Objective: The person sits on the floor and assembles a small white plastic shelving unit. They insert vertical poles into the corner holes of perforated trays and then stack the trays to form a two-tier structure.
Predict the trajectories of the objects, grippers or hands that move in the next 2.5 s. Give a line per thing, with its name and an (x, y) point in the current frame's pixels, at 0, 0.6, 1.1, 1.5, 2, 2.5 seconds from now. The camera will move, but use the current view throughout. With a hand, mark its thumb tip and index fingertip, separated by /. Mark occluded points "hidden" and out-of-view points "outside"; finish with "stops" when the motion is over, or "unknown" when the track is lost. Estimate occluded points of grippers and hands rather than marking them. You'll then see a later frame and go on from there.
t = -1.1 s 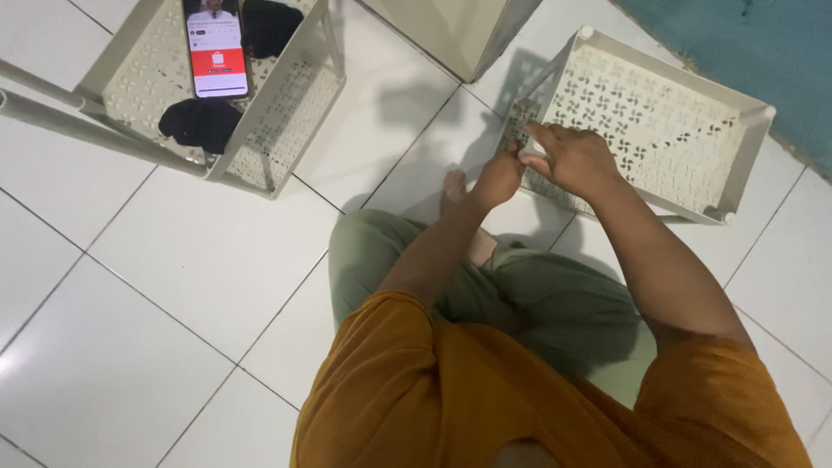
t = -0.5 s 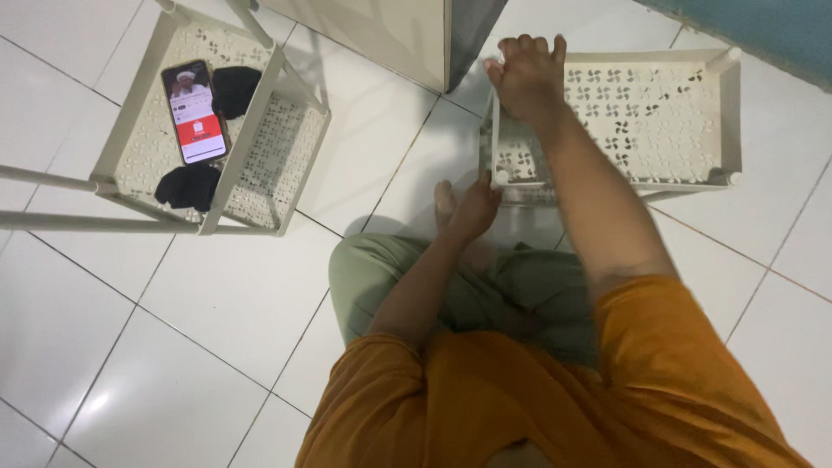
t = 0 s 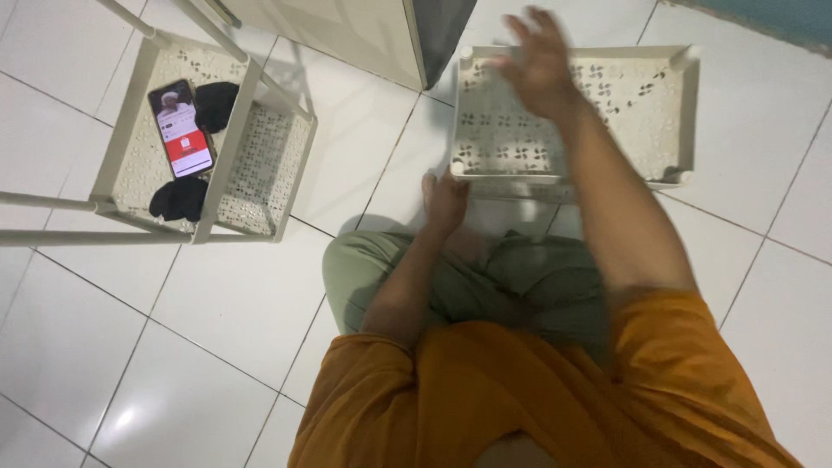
white two-tier perforated plastic shelf unit: (572, 118) (534, 115) (533, 114) (531, 112) (538, 112) (537, 100)
left hand: (466, 183)/(463, 169) (436, 164)/(429, 159) (438, 161)/(429, 145) (438, 158)/(426, 143) (461, 144)/(437, 110) (472, 124)/(445, 97)
right hand: (492, 57)/(509, 11) (667, 27)/(642, 47) (629, 118)/(661, 90) (622, 137)/(649, 110) (644, 141)/(662, 123) (666, 125)/(678, 107)

